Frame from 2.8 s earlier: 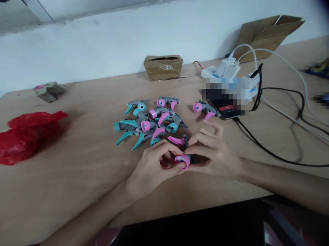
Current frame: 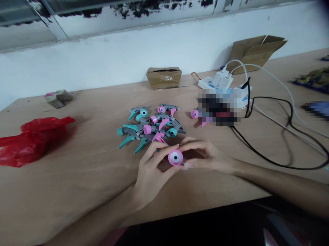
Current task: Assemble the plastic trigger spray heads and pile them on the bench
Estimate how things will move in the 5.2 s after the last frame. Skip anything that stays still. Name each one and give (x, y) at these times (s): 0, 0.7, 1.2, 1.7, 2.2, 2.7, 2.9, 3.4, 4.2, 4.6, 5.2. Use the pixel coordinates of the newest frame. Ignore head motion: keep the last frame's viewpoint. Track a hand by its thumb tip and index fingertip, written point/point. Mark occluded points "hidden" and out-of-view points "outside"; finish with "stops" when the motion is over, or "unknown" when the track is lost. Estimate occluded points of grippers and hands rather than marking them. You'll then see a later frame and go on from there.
pink and grey spray head: (172, 154) (175, 155) (180, 162) (179, 167) (177, 164) (178, 163) (177, 161) (176, 160) (175, 158) (174, 157) (174, 161)
small white washer: (176, 157) (178, 158) (186, 165) hidden hidden hidden hidden hidden (189, 130) (181, 161) (180, 164)
left hand: (183, 164)/(180, 148) (183, 165)/(181, 153) (190, 175)/(187, 158) (190, 176)/(189, 162) (188, 173)/(186, 158) (188, 171)/(187, 157) (186, 168)/(183, 155) (182, 165)/(181, 152) (184, 167)/(182, 155) (184, 168)/(180, 155) (187, 172)/(183, 159)
right hand: (185, 169)/(175, 156) (185, 166)/(178, 161) (191, 171)/(195, 166) (190, 177)/(196, 172) (187, 174)/(194, 168) (195, 174)/(199, 169) (192, 168)/(196, 161) (191, 162)/(185, 164) (194, 132)/(192, 133) (184, 159)/(186, 162) (188, 170)/(183, 166)

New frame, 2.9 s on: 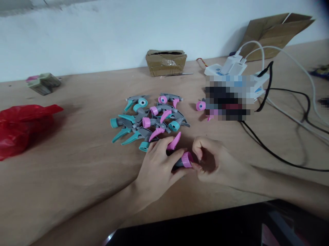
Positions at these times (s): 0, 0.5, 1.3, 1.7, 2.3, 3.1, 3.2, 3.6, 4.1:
pink and grey spray head: (179, 159) (178, 157) (177, 155) (176, 155) (177, 160) (174, 161) (175, 163) (183, 170) (195, 133)
small white washer: hidden hidden (194, 124) (186, 161) (185, 164) (188, 171) (189, 171) (191, 174) hidden
left hand: (189, 167)/(186, 152) (185, 162)/(184, 148) (188, 166)/(187, 152) (188, 167)/(184, 152) (191, 171)/(187, 157) (187, 168)/(186, 158) (191, 172)/(187, 161) (194, 180)/(186, 170) (189, 172)/(184, 157)
right hand: (196, 166)/(201, 160) (196, 160)/(189, 163) (200, 127)/(197, 128) (190, 159)/(192, 161) (195, 172)/(188, 167) (188, 170)/(189, 166) (190, 173)/(189, 169) (198, 193)/(187, 178) (212, 129)/(209, 121)

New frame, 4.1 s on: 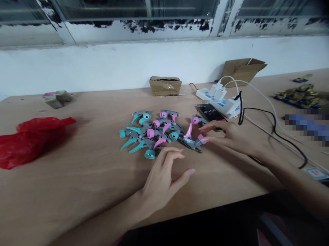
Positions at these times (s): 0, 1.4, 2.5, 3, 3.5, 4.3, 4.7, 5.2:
pink and grey spray head: (200, 121) (182, 165) (183, 167) (183, 165) (184, 155) (177, 158) (180, 159) (179, 160)
small white washer: hidden hidden hidden (189, 156) (188, 155) (187, 159) (178, 156) (179, 158)
left hand: (189, 171)/(185, 159) (191, 168)/(180, 157) (194, 170)/(183, 162) (189, 169)/(183, 161) (187, 165)/(186, 148) (178, 160)/(177, 153) (185, 161)/(178, 154) (182, 161)/(179, 155)
right hand: (205, 137)/(203, 131) (192, 158)/(184, 152) (194, 167)/(199, 157) (191, 158)/(193, 159) (193, 157)/(193, 160) (188, 160)/(189, 160) (177, 156)/(185, 155) (184, 158)/(183, 160)

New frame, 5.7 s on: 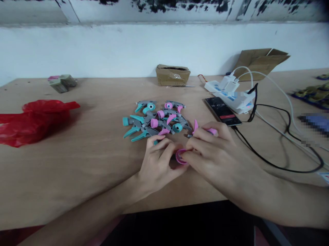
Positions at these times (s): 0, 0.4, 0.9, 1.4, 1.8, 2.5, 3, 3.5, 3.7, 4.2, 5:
pink and grey spray head: (180, 156) (184, 155) (189, 146) (202, 118) stops
teal and grey spray head: (179, 125) (179, 125) (179, 125) (179, 125) (177, 125) (188, 136) (178, 143) (178, 145) (176, 146) (181, 152) (176, 147)
small white washer: hidden hidden hidden hidden hidden (197, 127) (188, 142) (187, 143) (187, 143) (191, 150) hidden
left hand: (186, 157)/(183, 152) (193, 163)/(187, 145) (193, 161)/(180, 134) (179, 147)/(180, 150) (180, 147)/(181, 151) (182, 144)/(175, 130) (185, 151)/(182, 140) (186, 150)/(183, 140) (184, 150)/(185, 141) (184, 157)/(191, 146) (179, 148)/(184, 141)
right hand: (187, 154)/(190, 160) (192, 168)/(183, 157) (197, 148)/(193, 142) (194, 115)/(193, 109) (178, 132)/(173, 124) (196, 140)/(190, 131) (196, 154)/(185, 131) (192, 144)/(188, 144) (190, 149)/(185, 136) (191, 160)/(178, 140) (185, 148)/(178, 135)

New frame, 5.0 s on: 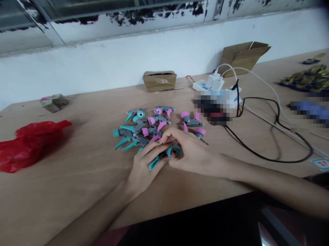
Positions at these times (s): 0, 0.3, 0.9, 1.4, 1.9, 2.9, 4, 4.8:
teal and grey spray head: (166, 155) (162, 151) (160, 154) (163, 155) (162, 155) (164, 153) (173, 164) (180, 129)
left hand: (169, 156)/(172, 148) (164, 152)/(169, 144) (170, 154)/(172, 146) (173, 157)/(172, 146) (173, 158)/(172, 148) (169, 156)/(170, 145) (181, 167)/(176, 156) (146, 141)/(150, 138)
right hand: (174, 155)/(164, 143) (175, 146)/(176, 144) (177, 149)/(182, 156) (181, 147)/(183, 150) (181, 150)/(179, 149) (177, 150)/(177, 151) (186, 175)/(182, 161) (171, 137)/(172, 130)

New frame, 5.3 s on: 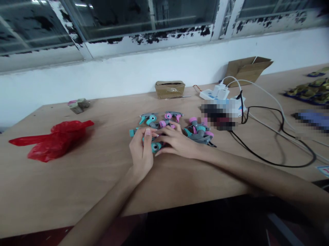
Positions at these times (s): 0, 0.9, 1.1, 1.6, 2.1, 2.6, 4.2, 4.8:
teal and grey spray head: (154, 141) (173, 135) (171, 135) (172, 139) (172, 141) (175, 141) (169, 139) (173, 141)
small white washer: (156, 146) (179, 138) (180, 139) hidden hidden hidden hidden (198, 133)
left hand: (147, 132)/(154, 132) (174, 140)/(177, 140) (174, 140)/(177, 137) (182, 147)/(180, 138) (187, 150)/(182, 142) (187, 150)/(181, 142) unknown
right hand: (158, 153)/(156, 144) (185, 145)/(175, 131) (186, 143)/(174, 131) (185, 146)/(179, 138) (187, 145)/(182, 139) (189, 146)/(187, 138) (184, 144)/(185, 151) (202, 131)/(200, 136)

